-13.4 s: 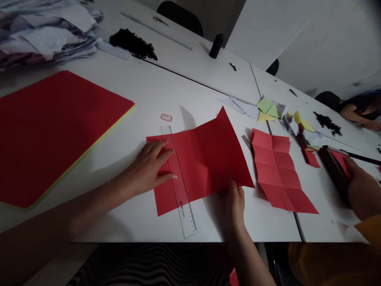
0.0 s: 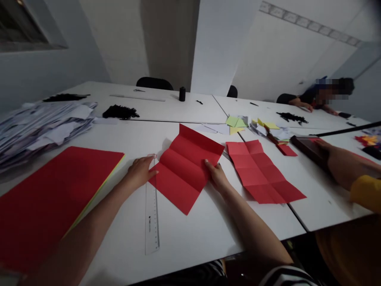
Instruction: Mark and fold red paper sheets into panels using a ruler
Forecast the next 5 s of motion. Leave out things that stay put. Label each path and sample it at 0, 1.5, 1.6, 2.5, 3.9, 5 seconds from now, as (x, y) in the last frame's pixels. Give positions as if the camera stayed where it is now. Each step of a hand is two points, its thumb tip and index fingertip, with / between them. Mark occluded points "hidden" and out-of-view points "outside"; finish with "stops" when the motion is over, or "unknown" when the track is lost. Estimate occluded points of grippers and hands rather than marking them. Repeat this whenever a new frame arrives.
red paper sheet with parallel creases: (186, 167) (185, 170) (185, 176) (173, 204) (178, 197) (173, 202)
clear plastic ruler: (152, 200) hidden hidden (170, 206) (179, 194) (178, 203)
right hand: (206, 159)/(203, 158) (209, 160)/(204, 159) (208, 160)/(204, 159) (190, 179)/(190, 167) (193, 182)/(193, 170) (190, 181)/(189, 171)

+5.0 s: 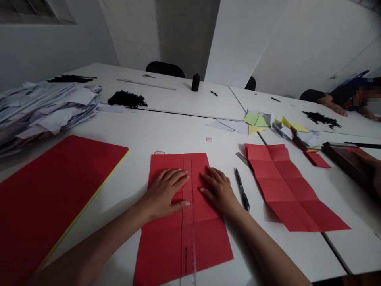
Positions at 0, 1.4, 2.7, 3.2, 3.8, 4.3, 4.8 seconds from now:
red paper sheet with parallel creases: (182, 213) (182, 215) (157, 233) (163, 223) (164, 221) stops
clear plastic ruler: (188, 216) (191, 213) (213, 189) (213, 183) (216, 183) stops
left hand: (189, 203)/(191, 178) (186, 194)/(187, 175) (182, 198)/(183, 184) stops
right hand: (201, 188)/(200, 175) (203, 187)/(202, 174) (212, 194)/(198, 189) (214, 188)/(207, 183) stops

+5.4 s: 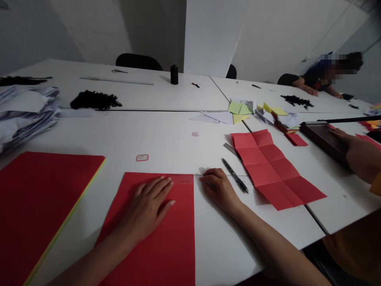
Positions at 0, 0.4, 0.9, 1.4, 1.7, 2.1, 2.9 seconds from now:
red paper sheet with parallel creases: (154, 229) (154, 231) (153, 238) (151, 240) (152, 237) stops
black pen: (235, 176) (235, 172) (236, 167) (179, 150) (183, 158) stops
right hand: (206, 184)/(200, 181) (218, 174)/(214, 169) (236, 162)/(229, 152) (168, 155)/(171, 160) (166, 167)/(174, 168) (170, 168)/(179, 169) (170, 168)/(178, 170)

